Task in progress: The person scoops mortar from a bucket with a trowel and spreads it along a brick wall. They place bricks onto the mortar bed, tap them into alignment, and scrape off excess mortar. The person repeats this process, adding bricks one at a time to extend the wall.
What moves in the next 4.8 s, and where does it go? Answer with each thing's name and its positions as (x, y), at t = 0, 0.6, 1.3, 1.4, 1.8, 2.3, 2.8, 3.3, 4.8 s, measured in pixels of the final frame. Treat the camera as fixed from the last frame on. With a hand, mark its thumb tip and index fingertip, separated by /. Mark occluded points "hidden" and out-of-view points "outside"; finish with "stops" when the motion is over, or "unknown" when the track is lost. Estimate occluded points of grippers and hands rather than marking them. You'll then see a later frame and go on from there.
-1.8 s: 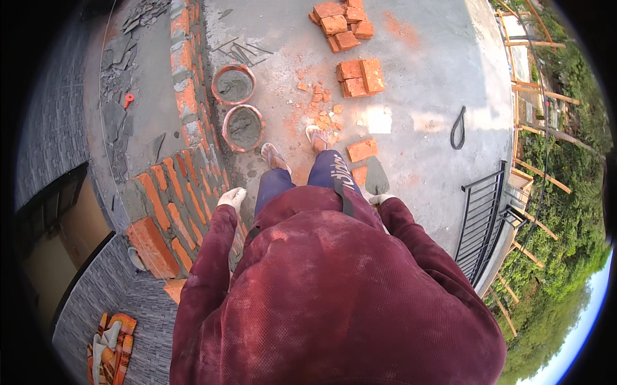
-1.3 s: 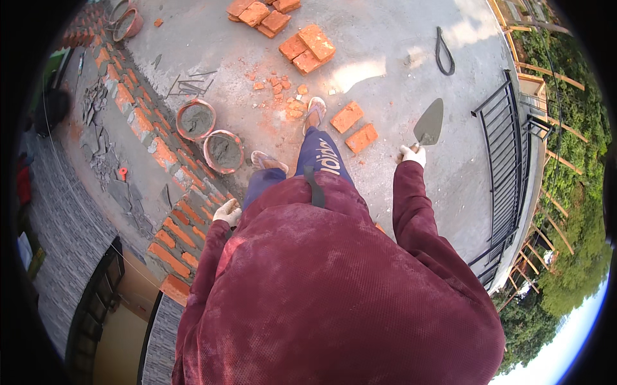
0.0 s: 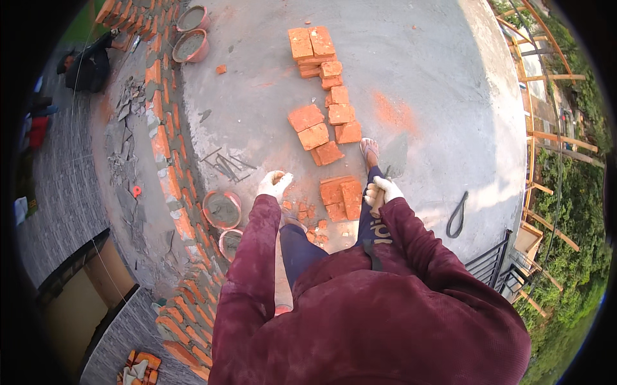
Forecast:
steel trowel with wooden handle: (391, 161) (377, 157) (353, 94) (320, 104) (271, 275) (193, 373) (153, 285) (196, 220) (255, 234)
broken orange half brick: (332, 69) (342, 62) (351, 95) (336, 145) (272, 343) outside outside (145, 365) (245, 344)
left hand: (290, 178)/(282, 175) (345, 71)/(311, 66) (289, 145)/(316, 126) (286, 168)/(309, 146) (264, 305)/(260, 280) (226, 384)/(227, 363) outside/(179, 376) (161, 335)/(142, 330) (260, 355)/(256, 341)
right hand: (378, 177)/(377, 180) (370, 179)/(373, 181) (370, 150)/(364, 129) (356, 172)/(339, 134) (284, 291)/(277, 279) (256, 381)/(232, 372) (184, 302)/(179, 289) (221, 243)/(224, 236) (264, 247)/(268, 243)

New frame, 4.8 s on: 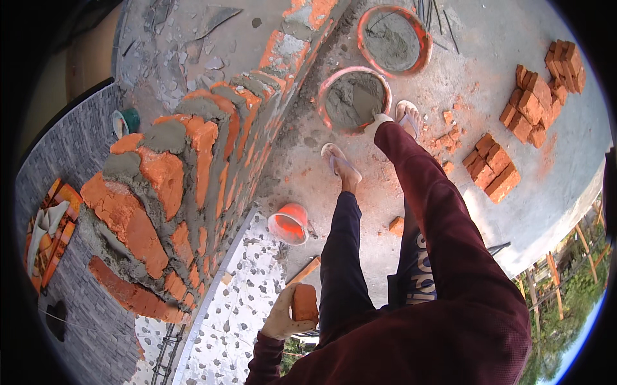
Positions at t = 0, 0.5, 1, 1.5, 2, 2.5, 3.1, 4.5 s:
steel trowel with wooden handle: (364, 104) (360, 116) (223, 80) (161, 132) (208, 143) (110, 117) (135, 91) (156, 157)
broken orange half brick: (305, 303) (307, 301) (314, 295) (326, 305) (292, 347) outside (71, 283) (94, 210)
left hand: (315, 324)/(304, 286) (317, 322)/(304, 281) (330, 317)/(309, 277) (340, 322)/(316, 288) (319, 372)/(271, 322) outside/(118, 373) (94, 314)/(53, 251) (134, 245)/(64, 178)
right hand: (365, 129)/(369, 127) (381, 152)/(381, 145) (336, 176)/(308, 109) (258, 196)/(224, 148) (320, 238)/(306, 179) (193, 73)/(158, 73) (305, 228)/(250, 111) (261, 274)/(249, 202)

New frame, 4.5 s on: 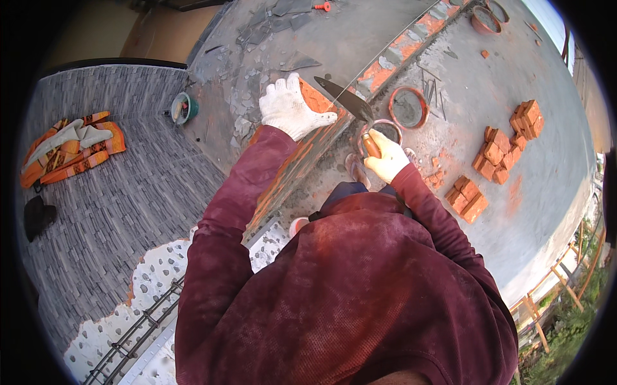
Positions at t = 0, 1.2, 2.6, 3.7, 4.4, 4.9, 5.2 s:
steel trowel with wooden handle: (349, 101) (411, 110) (289, 88) (273, 95) (350, 113) (367, 96) (370, 88)
broken orange half brick: (313, 97) (313, 98) (317, 99) (301, 101) (306, 104) stops
left hand: (332, 118)/(291, 75) (296, 100)/(293, 87) (302, 101)/(301, 93) (320, 137)/(314, 109) (216, 332)/(220, 294) (367, 259)/(369, 249) (388, 244)/(387, 238)
right hand: (368, 158)/(371, 130) (403, 186)/(417, 153) (315, 154)/(322, 137) (301, 88)/(300, 81) (385, 122)/(375, 106) (409, 96)/(400, 85) (403, 126)/(399, 108)

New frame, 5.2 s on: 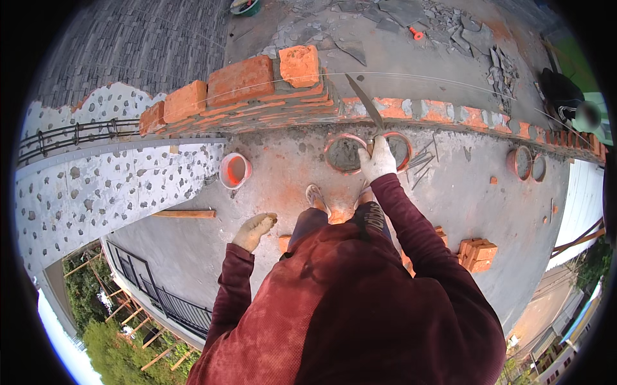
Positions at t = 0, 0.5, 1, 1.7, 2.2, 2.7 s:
steel trowel with wooden handle: (366, 104) (330, 96) (370, 175) (354, 150) (361, 155) (349, 163)
left hand: (270, 222)/(275, 218) (279, 232)/(284, 233) (320, 252)/(310, 236) (329, 252)/(324, 246) (323, 251)/(319, 244) (320, 253)/(316, 245)
right hand: (362, 152)/(373, 138) (301, 145)/(324, 125) (381, 194)/(385, 188) (363, 166)/(368, 161) (366, 171)/(369, 169) (347, 179)/(351, 177)

